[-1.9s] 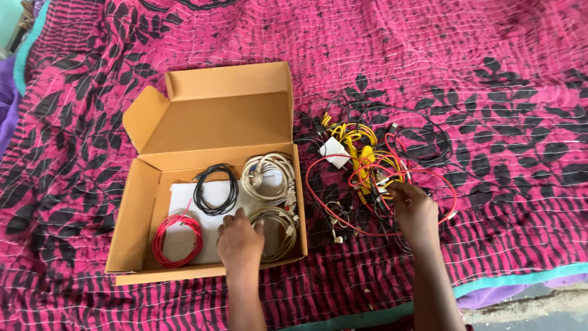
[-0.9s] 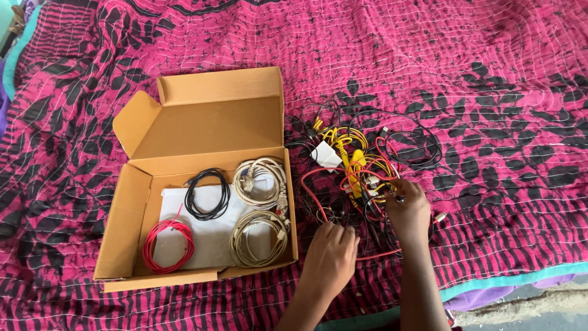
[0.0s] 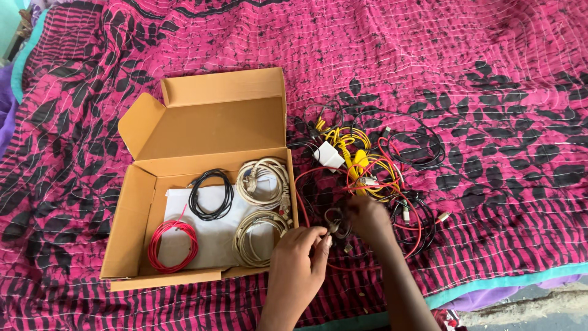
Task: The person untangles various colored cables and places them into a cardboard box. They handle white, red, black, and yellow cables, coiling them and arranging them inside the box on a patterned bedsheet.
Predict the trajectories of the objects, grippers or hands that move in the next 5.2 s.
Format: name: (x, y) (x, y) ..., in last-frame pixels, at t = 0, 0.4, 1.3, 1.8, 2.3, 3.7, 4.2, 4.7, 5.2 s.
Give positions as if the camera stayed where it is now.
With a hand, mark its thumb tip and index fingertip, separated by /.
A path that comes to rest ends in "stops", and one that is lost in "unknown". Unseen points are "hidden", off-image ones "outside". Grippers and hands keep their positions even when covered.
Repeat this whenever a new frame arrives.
black cable: (412, 223) (412, 223) (358, 238) (349, 230) (344, 238) (344, 258) (334, 258) (342, 248) (352, 231)
left hand: (330, 240)/(325, 235) (329, 238)/(323, 233) (336, 233)/(325, 208) (307, 228)/(318, 230) (306, 233)/(316, 249) (332, 246)/(336, 266) (318, 245)/(320, 256) (307, 237)/(314, 252) (329, 239)/(314, 214)
right hand: (350, 209)/(349, 201) (429, 200)/(436, 183) (361, 233)/(353, 224) (393, 215)/(383, 206) (383, 228)/(380, 210) (350, 242)/(354, 199) (338, 239)/(342, 240) (363, 219)/(365, 211) (377, 215)/(366, 220)

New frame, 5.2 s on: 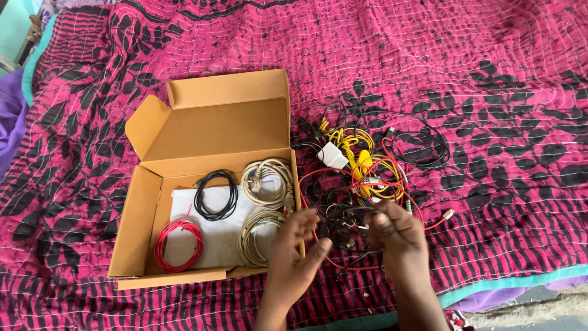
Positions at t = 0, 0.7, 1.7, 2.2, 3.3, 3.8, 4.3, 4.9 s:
black cable: (351, 230) (344, 226) (338, 241) (331, 234) (316, 246) (330, 239) (299, 226) (339, 254)
left hand: (330, 238)/(315, 213) (333, 236)/(344, 231) (308, 228)/(317, 252) (285, 224)/(289, 250) (288, 230)/(293, 252) (309, 231)/(312, 257) (243, 222)/(257, 236) (326, 250)/(327, 272)
right hand: (378, 215)/(367, 219) (370, 206)/(358, 212) (357, 223)/(340, 220) (354, 227)/(346, 223) (401, 203)/(411, 179) (360, 234)/(332, 210) (369, 235)/(359, 229) (370, 240)/(366, 229)

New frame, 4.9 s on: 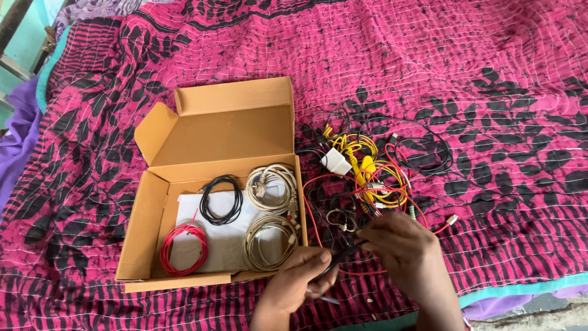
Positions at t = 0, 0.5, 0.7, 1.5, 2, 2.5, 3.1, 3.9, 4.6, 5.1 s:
black cable: (338, 257) (325, 248) (338, 253) (318, 229) (277, 221) (311, 254) (347, 256) (331, 251) (329, 244) (328, 243)
left hand: (326, 254)/(327, 276) (306, 240)/(311, 265) (326, 247)/(325, 270) (288, 228)/(296, 250) (214, 228)/(232, 248) (297, 226)/(305, 246) (331, 248)/(334, 273) (300, 234)/(301, 256) (295, 230)/(303, 253) (296, 227)/(307, 255)
right hand: (368, 243)/(365, 232) (349, 232)/(334, 243) (350, 242)/(341, 250) (345, 223)/(330, 230) (426, 197)/(426, 190) (335, 288)/(336, 289) (355, 228)/(355, 225) (365, 221)/(365, 211) (352, 226)/(336, 219) (348, 234)/(342, 236)

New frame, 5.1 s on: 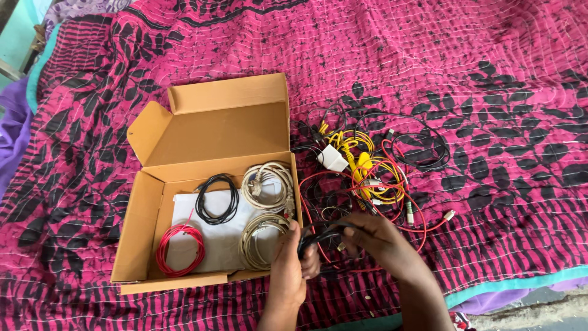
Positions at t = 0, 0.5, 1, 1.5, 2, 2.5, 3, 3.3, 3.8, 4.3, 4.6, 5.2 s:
black cable: (326, 241) (342, 250) (329, 243) (319, 237) (322, 233) (320, 231) (331, 223) (325, 225) (307, 222) (219, 196) (217, 198) (223, 189)
left hand: (294, 225)/(305, 253) (309, 234)/(303, 263) (302, 228)/(300, 257) (280, 219)/(285, 242) (287, 226)/(294, 250) (277, 224)/(290, 246) (315, 222)/(314, 221) (308, 228)/(304, 228) (289, 226)/(285, 225) (205, 210)/(207, 215) (202, 205)/(202, 213) (238, 197)/(206, 182)
right hand: (346, 232)/(340, 234) (355, 221)/(351, 211) (335, 243)/(332, 235) (367, 235)/(364, 225) (342, 215)/(335, 203) (336, 229)/(325, 226) (349, 211)/(344, 210) (344, 213)/(338, 208) (335, 218)/(329, 197) (371, 200)/(368, 180) (374, 200)/(371, 180) (377, 200)/(374, 180)

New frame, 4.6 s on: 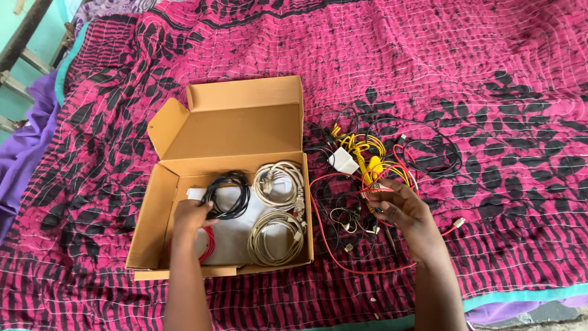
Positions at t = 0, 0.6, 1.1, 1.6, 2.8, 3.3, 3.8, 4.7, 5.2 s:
red USB cable: (367, 218) (369, 218) (371, 217) (369, 218) (363, 227) (351, 230) (344, 246) (326, 248) (348, 248)
yellow cable: (392, 177) (392, 177) (392, 177) (392, 177) (385, 187) (348, 203) (436, 177) (532, 181) (388, 198)
left hand: (212, 200)/(212, 208) (247, 194)/(217, 177) (252, 196)/(231, 176) (273, 219)/(241, 200) (322, 235)/(324, 234) (374, 263)/(359, 237) (317, 234)/(325, 229) (298, 250)/(287, 222) (336, 279)/(337, 278)
right hand: (384, 203)/(381, 182) (386, 203)/(384, 183) (396, 199)/(396, 179) (380, 219)/(384, 212) (394, 200)/(400, 193) (364, 235)/(359, 226) (454, 195)/(449, 196) (506, 197)/(523, 202) (407, 210)/(402, 202)

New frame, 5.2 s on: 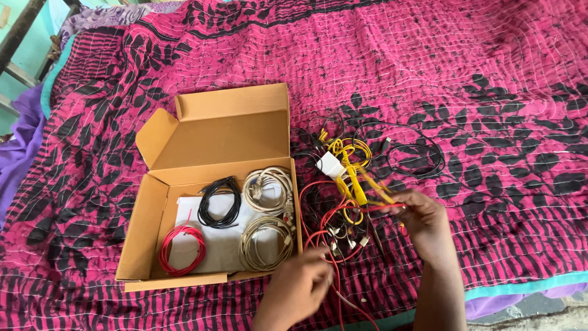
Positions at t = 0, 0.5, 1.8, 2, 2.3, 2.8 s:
yellow cable: (372, 195) (329, 232) (329, 234) (330, 238) (339, 238) (344, 241)
left hand: (326, 277)/(327, 276) (310, 235)/(311, 226) (307, 242)/(318, 241) (306, 254)/(316, 250) (310, 246)/(331, 246) (335, 268)/(338, 241)
right hand: (393, 207)/(388, 200) (363, 224)/(346, 220) (359, 210)/(345, 215) (355, 212)/(345, 210) (363, 209)/(350, 203) (367, 209)/(354, 207)

